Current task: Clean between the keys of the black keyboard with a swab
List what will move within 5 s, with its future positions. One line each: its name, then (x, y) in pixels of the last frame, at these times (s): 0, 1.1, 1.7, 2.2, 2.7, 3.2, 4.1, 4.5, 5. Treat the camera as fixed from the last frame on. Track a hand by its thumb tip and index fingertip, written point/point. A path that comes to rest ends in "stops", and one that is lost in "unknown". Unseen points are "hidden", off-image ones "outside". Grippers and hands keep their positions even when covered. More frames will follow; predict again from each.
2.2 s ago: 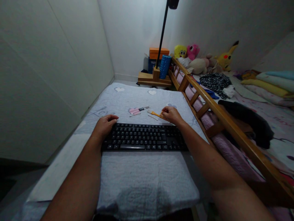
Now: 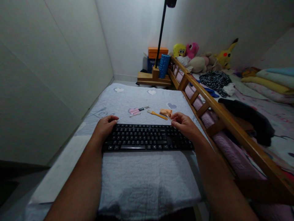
cotton swab: (171, 120) (185, 123) (183, 126) (184, 125) (185, 125) (183, 126) (188, 126) (191, 126) (192, 127)
right hand: (172, 123)/(170, 121) (183, 123)/(180, 125) (181, 125)/(180, 127) (184, 126)/(182, 127) (184, 126)/(182, 127) (182, 126)/(180, 127) (188, 126)/(186, 127) (191, 126)/(189, 127) (192, 126)/(190, 128)

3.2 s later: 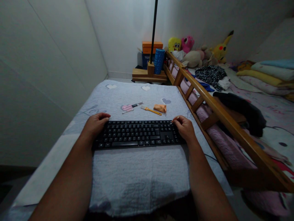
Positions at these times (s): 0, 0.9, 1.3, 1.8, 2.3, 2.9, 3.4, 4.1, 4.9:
cotton swab: (175, 120) (180, 120) (184, 120) (184, 120) (184, 120) (189, 121) stops
right hand: (175, 120)/(173, 122) (180, 120)/(179, 122) (184, 120)/(182, 121) (185, 120)/(183, 122) (185, 120)/(183, 122) (188, 120)/(188, 122) stops

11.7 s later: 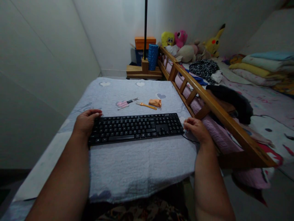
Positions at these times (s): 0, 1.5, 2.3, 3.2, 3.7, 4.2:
cotton swab: (186, 123) (183, 116) (182, 114) (177, 113) (180, 113) (178, 114)
right hand: (184, 124)/(185, 127) (182, 115)/(182, 118) (181, 113)/(180, 115) (178, 112)/(177, 114) (180, 112)/(179, 115) (177, 113)/(177, 116)

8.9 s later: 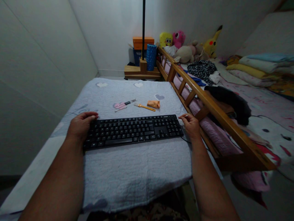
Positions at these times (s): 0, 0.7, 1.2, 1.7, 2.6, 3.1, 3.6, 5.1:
cotton swab: (182, 117) (182, 119) (183, 124) (184, 124) (184, 126) (183, 125) (183, 125) (185, 130)
right hand: (181, 117)/(180, 118) (181, 118)/(181, 121) (182, 121)/(183, 125) (183, 122)/(183, 125) (183, 124)/(183, 127) (182, 125)/(183, 129) (183, 122)/(183, 126) (183, 130)/(184, 132)

